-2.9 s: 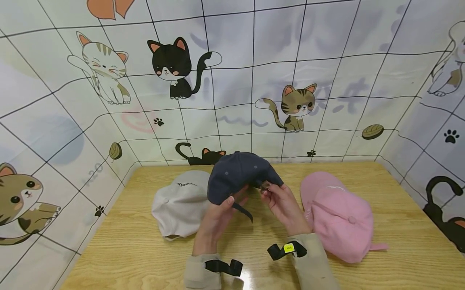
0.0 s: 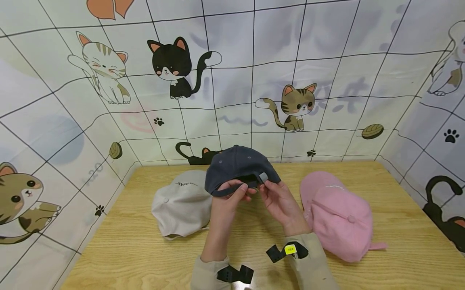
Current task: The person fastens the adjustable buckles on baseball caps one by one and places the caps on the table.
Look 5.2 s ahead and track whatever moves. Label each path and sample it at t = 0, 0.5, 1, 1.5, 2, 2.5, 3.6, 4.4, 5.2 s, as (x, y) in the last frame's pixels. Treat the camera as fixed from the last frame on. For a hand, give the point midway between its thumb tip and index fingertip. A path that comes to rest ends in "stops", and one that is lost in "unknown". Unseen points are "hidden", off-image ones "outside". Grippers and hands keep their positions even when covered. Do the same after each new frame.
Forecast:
right hand: (268, 181) (268, 180) (264, 179) (262, 179) (259, 180) stops

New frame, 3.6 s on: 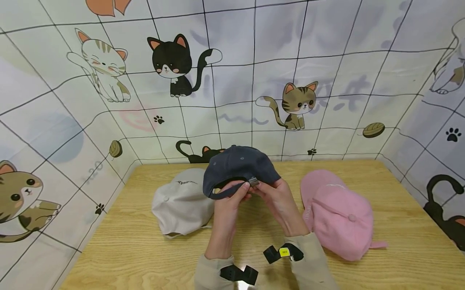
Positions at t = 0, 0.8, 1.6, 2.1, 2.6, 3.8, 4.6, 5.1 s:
right hand: (258, 177) (260, 176) (258, 177) (261, 176) (268, 173) (261, 177) stops

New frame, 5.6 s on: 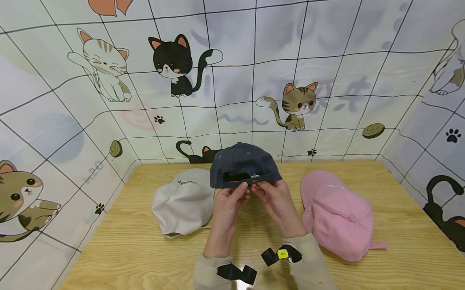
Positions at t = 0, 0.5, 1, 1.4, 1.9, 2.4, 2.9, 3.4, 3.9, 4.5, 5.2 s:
navy blue baseball cap: (244, 164) (243, 164) (242, 164) (243, 164) (243, 163) (242, 164) (240, 164) (241, 164) (241, 164) (246, 165) (254, 172)
left hand: (249, 185) (248, 185) (248, 185) (248, 185) (245, 183) (247, 184) (244, 182) (246, 182) (244, 183) (230, 176) (226, 180)
right hand: (261, 176) (259, 176) (257, 177) (258, 177) (259, 177) (256, 179) (251, 179) (252, 180) (253, 181) (262, 171) (289, 170)

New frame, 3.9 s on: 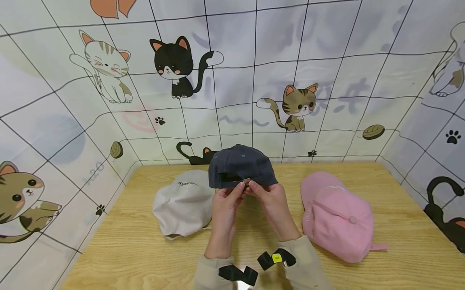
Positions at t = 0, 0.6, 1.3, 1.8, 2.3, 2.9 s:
navy blue baseball cap: (241, 165) (247, 166) (255, 173) (256, 186) (258, 195) hidden
left hand: (245, 184) (231, 177) (226, 181) (234, 188) (234, 189) unknown
right hand: (254, 181) (262, 172) (289, 171) (284, 187) (286, 192) unknown

